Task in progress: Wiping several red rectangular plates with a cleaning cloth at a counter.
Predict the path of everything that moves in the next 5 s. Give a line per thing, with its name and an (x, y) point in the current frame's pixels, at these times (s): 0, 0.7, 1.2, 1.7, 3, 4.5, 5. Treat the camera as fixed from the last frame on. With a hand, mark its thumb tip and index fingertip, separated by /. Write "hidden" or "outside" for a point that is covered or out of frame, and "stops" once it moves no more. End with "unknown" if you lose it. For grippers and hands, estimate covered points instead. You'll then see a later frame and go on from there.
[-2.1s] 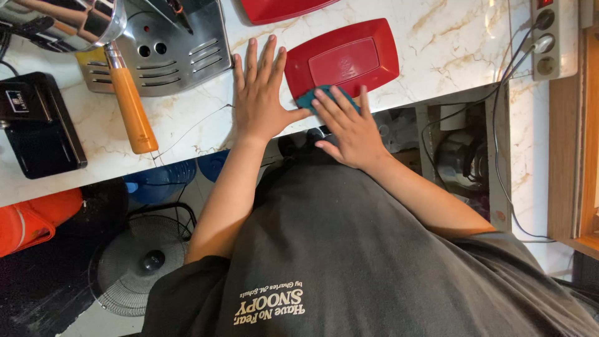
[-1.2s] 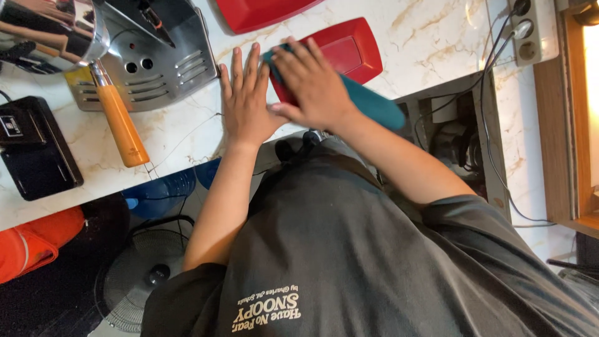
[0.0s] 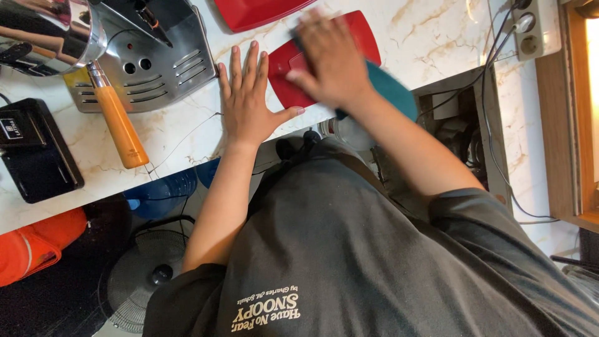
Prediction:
teal cleaning cloth: (379, 86) (364, 61) (365, 88) (353, 85) (372, 75) (409, 73) (394, 65)
right hand: (285, 72)/(299, 23) (341, 83)/(370, 38) (263, 87)/(280, 34) (311, 122)/(325, 72) (331, 109)/(357, 60) (425, 19)/(436, 15) (297, 81)/(312, 37)

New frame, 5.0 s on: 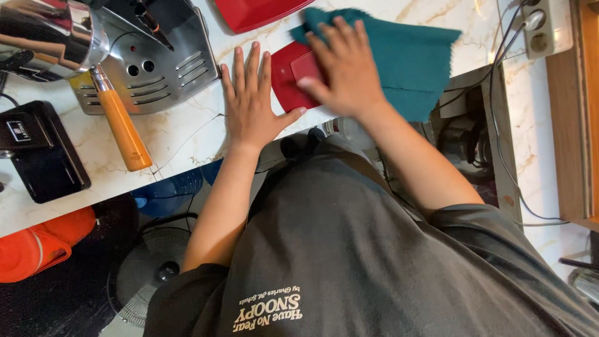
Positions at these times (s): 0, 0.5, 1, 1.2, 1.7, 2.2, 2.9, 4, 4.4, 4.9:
teal cleaning cloth: (398, 61) (372, 94) (408, 70) (392, 65) (374, 80) (383, 71) (381, 66) (374, 70) (387, 65) (380, 90)
left hand: (305, 108)/(265, 53) (298, 112)/(262, 52) (303, 110)/(262, 53) (303, 111)/(261, 53) (299, 112)/(263, 54) (300, 111)/(262, 53) (302, 113)/(262, 57) (299, 113)/(260, 56) (296, 115)/(259, 59) (293, 117)/(256, 56)
right hand: (298, 79)/(313, 33) (306, 148)/(303, 106) (333, 60)/(354, 15) (290, 71)/(309, 26) (303, 105)/(311, 61) (290, 72)/(307, 28) (337, 94)/(364, 47) (335, 108)/(357, 61) (286, 77)/(303, 31) (322, 142)/(316, 96)

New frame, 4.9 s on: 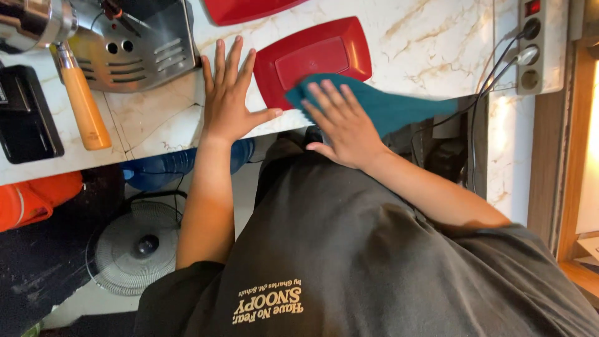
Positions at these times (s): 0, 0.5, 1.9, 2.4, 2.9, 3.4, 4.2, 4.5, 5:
teal cleaning cloth: (370, 103) (392, 80) (372, 89) (346, 108) (390, 82) (342, 96) (378, 88) (338, 97) (393, 77)
right hand: (306, 146)/(307, 99) (308, 64)/(329, 22) (268, 81)/(294, 34) (283, 152)/(286, 104) (316, 66)/(341, 20) (256, 136)/(258, 85) (275, 63)/(300, 21) (252, 133)/(258, 82) (334, 91)/(355, 47)

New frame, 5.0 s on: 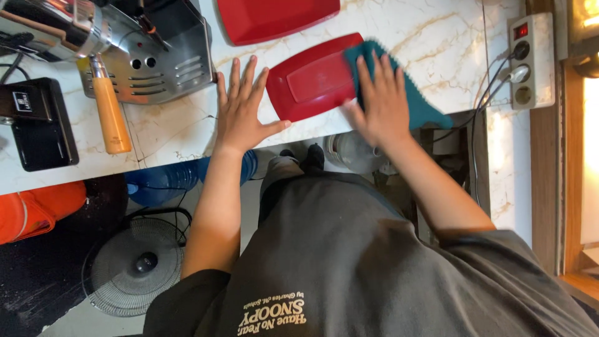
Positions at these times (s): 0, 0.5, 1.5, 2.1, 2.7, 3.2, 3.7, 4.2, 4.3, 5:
teal cleaning cloth: (398, 86) (467, 75) (471, 66) (463, 58) (463, 58) (462, 69) (420, 97) (293, 103) (286, 109) (351, 90)
red rectangular plate: (320, 77) (320, 77) (490, 34) (439, 40) stops
red rectangular plate: (277, 13) (277, 13) (277, 13) outside (304, 37) (317, 99) (314, 92) (320, 86) stops
left hand: (290, 127)/(265, 69) (341, 128)/(306, 84) (398, 102)/(410, 64) (265, 45)/outside (287, 92)/(252, 16) (297, 143)/(273, 80) (288, 139)/(255, 74) (280, 121)/(245, 69) (271, 108)/(245, 70) (299, 134)/(279, 75)
right hand: (342, 99)/(361, 59) (439, 55)/(461, 33) (425, 67)/(469, 35) (420, 66)/(461, 30) (423, 67)/(464, 31) (433, 66)/(469, 33) (422, 109)/(450, 79) (251, 145)/(268, 92) (261, 153)/(269, 105) (297, 115)/(322, 72)

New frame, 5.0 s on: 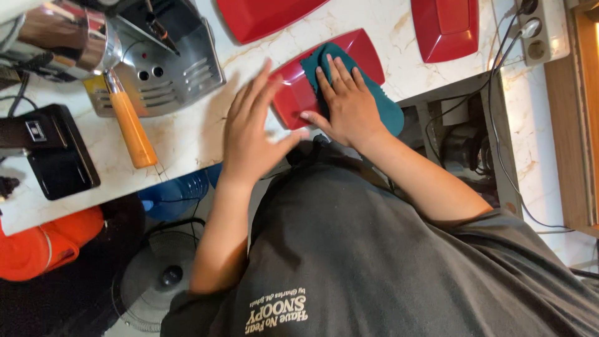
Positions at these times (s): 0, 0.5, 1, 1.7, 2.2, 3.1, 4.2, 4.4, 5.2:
teal cleaning cloth: (354, 82) (354, 82) (349, 85) (339, 82) (327, 89) (323, 113) (351, 74) (354, 81) (376, 77)
red rectangular plate: (324, 79) (324, 79) (324, 79) (314, 80) (314, 81) (315, 78) (316, 81) (314, 84) (311, 87)
left hand: (307, 135)/(279, 79) (302, 133)/(281, 80) (293, 129)/(273, 89) (282, 108)/(272, 105) (279, 107)/(268, 101) (268, 99)/(271, 98) (276, 105)/(273, 99) stops
right hand: (302, 116)/(321, 68) (306, 116)/(323, 67) (303, 119)/(319, 71) (292, 115)/(312, 66) (295, 128)/(301, 82) (292, 152)/(284, 121) (332, 113)/(343, 76) (293, 119)/(315, 69) (307, 104)/(331, 47)

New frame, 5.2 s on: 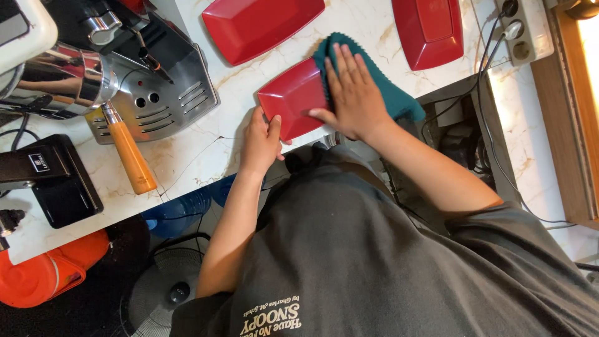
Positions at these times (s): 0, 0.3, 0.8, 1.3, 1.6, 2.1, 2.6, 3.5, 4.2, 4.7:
teal cleaning cloth: (374, 82) (334, 113) (351, 78) (332, 111) (359, 84) (348, 105) (318, 106) (297, 141) (293, 109) (339, 92)
red rectangular plate: (311, 95) (318, 91) (312, 93) (315, 85) (306, 90) (312, 89) (310, 91) (311, 85) (310, 79) (309, 89)
left hand: (279, 116)/(275, 109) (275, 118)/(269, 112) (274, 115)/(272, 109) (273, 117)/(266, 113) (276, 116)/(271, 114) (275, 114)/(273, 112) (282, 120)/(253, 112) (282, 103)/(268, 102) (281, 120)/(269, 98) (280, 122)/(272, 99)
right hand: (308, 112)/(328, 56) (271, 159)/(273, 103) (325, 123)/(342, 80) (256, 148)/(252, 98) (287, 105)/(293, 56) (313, 135)/(333, 92) (321, 121)/(318, 120) (303, 172)/(285, 145) (281, 145)/(285, 105) (287, 107)/(297, 57)

